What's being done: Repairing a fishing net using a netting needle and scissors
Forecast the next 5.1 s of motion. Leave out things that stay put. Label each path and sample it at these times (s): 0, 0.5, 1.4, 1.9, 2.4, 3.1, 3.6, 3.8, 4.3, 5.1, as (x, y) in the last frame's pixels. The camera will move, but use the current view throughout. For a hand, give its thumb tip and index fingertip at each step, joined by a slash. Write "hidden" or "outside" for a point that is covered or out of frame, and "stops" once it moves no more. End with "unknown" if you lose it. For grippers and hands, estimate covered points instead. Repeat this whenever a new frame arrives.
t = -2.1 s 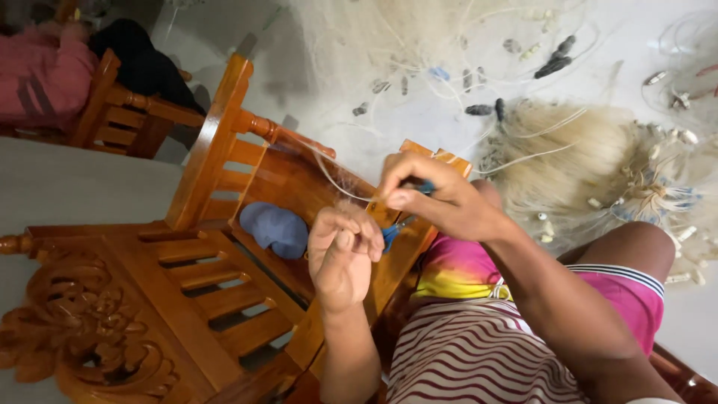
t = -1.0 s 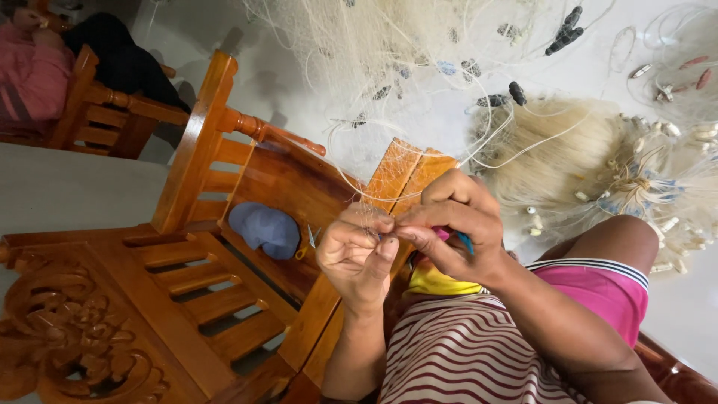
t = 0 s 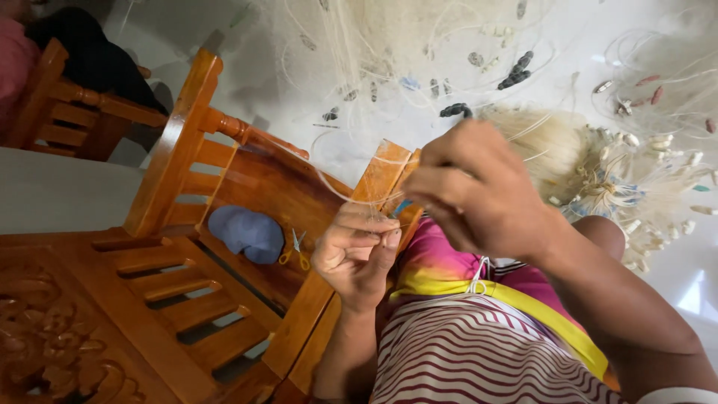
blue netting needle: hidden hidden (406, 244) (448, 257) (497, 272) (419, 213) (467, 228) (485, 233) (463, 226) (501, 215)
translucent nylon fishing net: (350, 81) (352, 84) (357, 76) (359, 76) (372, 78) (386, 80) (366, 83) (365, 79) (371, 74) (390, 80)
left hand: (396, 236)/(374, 243) (399, 246)/(378, 244) (381, 226)/(357, 229) (384, 217)/(359, 225) (383, 218)/(357, 227) (394, 219)/(378, 233) (391, 226)/(372, 236) (391, 223)/(372, 233) (409, 224)/(396, 238) (406, 227)/(405, 215)
right hand: (406, 196)/(406, 184) (397, 229)/(386, 226) (403, 247)/(397, 179) (469, 241)/(459, 225) (509, 279)/(455, 280) (420, 217)/(398, 196) (503, 259)/(478, 224) (475, 242)/(455, 233) (436, 232)/(417, 248) (476, 212)/(449, 219)

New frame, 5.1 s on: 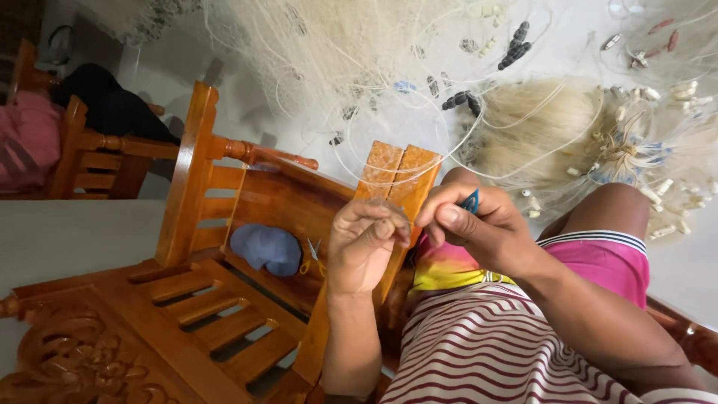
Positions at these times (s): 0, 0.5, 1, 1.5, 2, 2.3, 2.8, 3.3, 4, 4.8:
blue netting needle: (469, 204) (478, 271) (376, 201) (360, 219) (363, 222) (377, 229) (396, 238) (406, 164) (430, 170) (514, 147)
translucent nylon fishing net: (342, 88) (342, 78) (325, 84) (326, 95) (329, 94) (322, 95) (327, 91) (315, 91) (313, 102) (349, 80)
left hand: (387, 226)/(385, 214) (357, 217)/(355, 226) (319, 208)/(335, 229) (335, 211)/(346, 235) (354, 211)/(360, 226) (329, 229)/(341, 240) (336, 202)/(341, 226) (353, 232)/(329, 228) (368, 223)/(339, 219) (402, 246)/(368, 221)
right hand: (443, 205)/(420, 216) (433, 280)/(417, 294) (370, 197)/(363, 191) (365, 214)/(355, 205) (342, 232)/(352, 254) (431, 254)/(436, 246) (380, 247)/(379, 261) (370, 192)/(363, 147) (396, 192)/(394, 183) (503, 149)/(494, 134)

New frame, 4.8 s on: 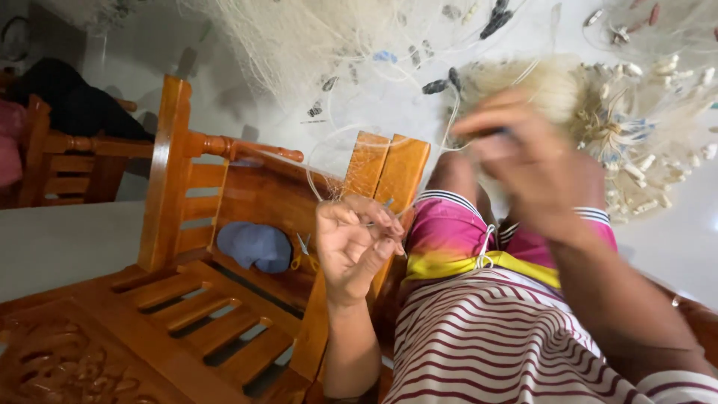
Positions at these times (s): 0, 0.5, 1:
blue netting needle: (501, 135) (449, 187) (397, 238)
translucent nylon fishing net: (325, 70) (337, 81) (337, 94)
left hand: (391, 243)/(354, 219) (391, 245)/(360, 229) (397, 256)/(365, 235)
right hand: (489, 138)/(480, 122) (436, 211)/(436, 192) (391, 219)/(398, 216)

